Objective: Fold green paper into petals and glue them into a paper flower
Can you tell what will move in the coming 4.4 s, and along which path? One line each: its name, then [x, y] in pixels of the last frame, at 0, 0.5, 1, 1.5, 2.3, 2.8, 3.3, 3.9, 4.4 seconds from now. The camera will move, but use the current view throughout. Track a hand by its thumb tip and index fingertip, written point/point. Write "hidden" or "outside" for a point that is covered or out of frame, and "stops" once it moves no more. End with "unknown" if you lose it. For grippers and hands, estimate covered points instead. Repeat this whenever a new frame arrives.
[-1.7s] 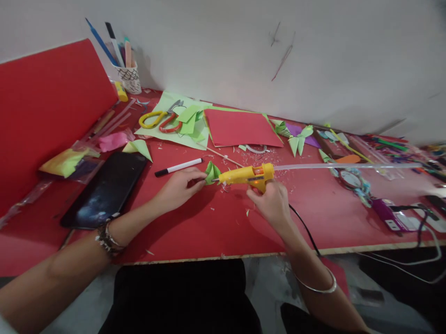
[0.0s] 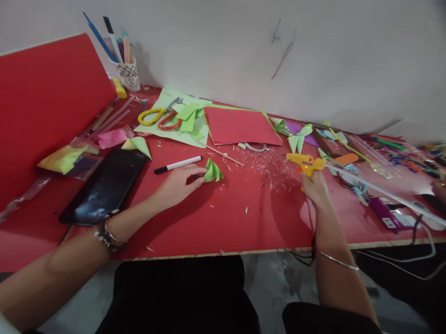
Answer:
yellow hot glue gun: [288, 168] [307, 165] stops
green folded paper flower: [213, 172] [216, 174] [217, 179] stops
left hand: [205, 178]/[209, 175] [206, 179]/[212, 176] [209, 181]/[214, 180] [208, 185]/[215, 185] stops

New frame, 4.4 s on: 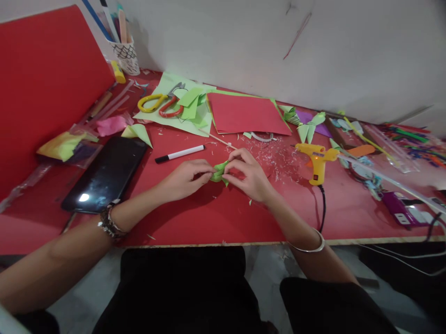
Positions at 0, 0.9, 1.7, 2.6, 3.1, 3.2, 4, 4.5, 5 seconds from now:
green folded paper flower: [219, 172] [219, 171] [219, 170] [213, 165] [213, 166] [213, 168] [215, 170] stops
left hand: [212, 175]/[219, 177] [213, 176]/[219, 173] [207, 177]/[211, 177] [208, 185]/[206, 169] [204, 177]/[210, 159] [205, 177]/[211, 159] [204, 179]/[213, 162] [201, 178]/[214, 166] [206, 178]/[214, 167]
right hand: [224, 175]/[226, 176] [223, 176]/[226, 176] [224, 182]/[220, 161] [220, 185]/[218, 158] [223, 178]/[216, 159] [221, 180]/[215, 162] [220, 179]/[214, 160] [216, 177]/[211, 160] [215, 177]/[212, 162]

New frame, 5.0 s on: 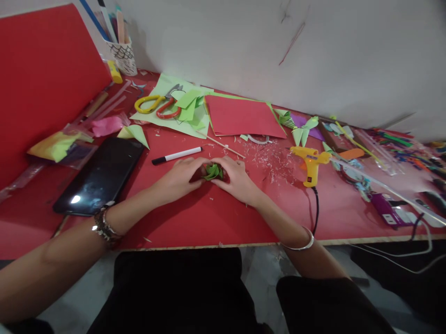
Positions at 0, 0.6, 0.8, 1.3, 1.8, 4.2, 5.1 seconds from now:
left hand: [203, 179]/[211, 169] [202, 179]/[212, 170] [201, 180]/[212, 171] [204, 179]/[214, 159] [203, 179]/[214, 159] [201, 182]/[212, 165] [202, 178]/[214, 154]

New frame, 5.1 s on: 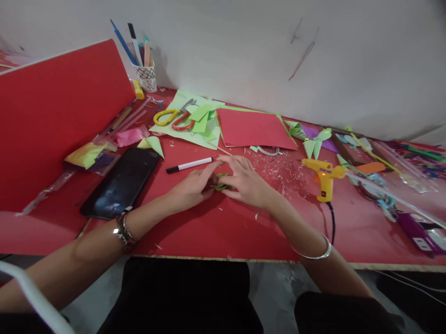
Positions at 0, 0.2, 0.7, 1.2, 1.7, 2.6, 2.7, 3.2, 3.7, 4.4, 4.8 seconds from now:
green folded paper flower: [222, 183] [220, 182] [219, 181] [219, 179] [219, 177] [220, 172] [220, 172] [220, 173] [220, 170] [221, 181] [219, 181]
left hand: [213, 188]/[225, 164] [211, 187]/[225, 163] [216, 189]/[225, 165] [215, 185]/[224, 163] [214, 183]/[223, 160] [217, 177]/[216, 178] [217, 177]/[216, 178] [216, 180]/[217, 179] [214, 176]/[213, 175] [208, 186]/[212, 173] [215, 188]/[219, 172]
right hand: [222, 188]/[220, 187] [221, 187]/[220, 185] [219, 186]/[218, 185] [221, 184]/[218, 183] [220, 182]/[219, 182] [222, 178]/[220, 177] [222, 179]/[220, 178] [221, 181]/[220, 179] [227, 177]/[223, 158] [229, 193]/[219, 171] [221, 191]/[215, 173]

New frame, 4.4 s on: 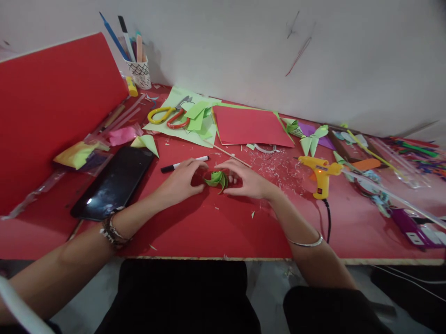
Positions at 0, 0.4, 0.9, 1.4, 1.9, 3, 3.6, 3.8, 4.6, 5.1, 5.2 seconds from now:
green folded paper flower: [217, 180] [215, 180] [210, 178] [206, 172] [211, 175] [209, 186] [206, 191] [207, 192] [214, 176] stops
left hand: [204, 185]/[208, 171] [211, 187]/[215, 171] [212, 188]/[212, 160] [207, 177]/[210, 149] [209, 180]/[211, 142] [205, 193]/[217, 155] [208, 207]/[210, 160] [203, 208]/[211, 160] [209, 192]/[212, 168] [212, 187]/[210, 179] [212, 186]/[210, 179]
right hand: [225, 192]/[215, 170] [217, 190]/[211, 172] [217, 189]/[209, 174] [213, 187]/[208, 168] [212, 192]/[208, 163] [210, 201]/[204, 178] [213, 201]/[204, 183] [214, 208]/[202, 178] [209, 187]/[212, 175] [215, 196]/[210, 176] [215, 198]/[209, 176]

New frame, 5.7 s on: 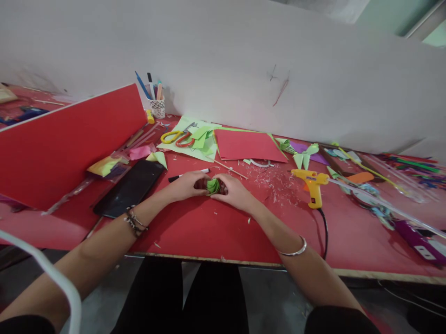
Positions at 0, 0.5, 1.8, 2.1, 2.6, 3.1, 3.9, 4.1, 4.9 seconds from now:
green folded paper flower: [213, 186] [216, 181] [217, 178] stops
left hand: [210, 193]/[210, 185] [211, 186]/[213, 178] [210, 182]/[215, 173] [211, 181]/[215, 176] [210, 182]/[215, 175] [211, 174]/[217, 173] [212, 175]/[216, 176] stops
right hand: [211, 197]/[212, 185] [214, 187]/[211, 179] [214, 186]/[211, 171] [213, 187]/[211, 173] [214, 186]/[211, 177] stops

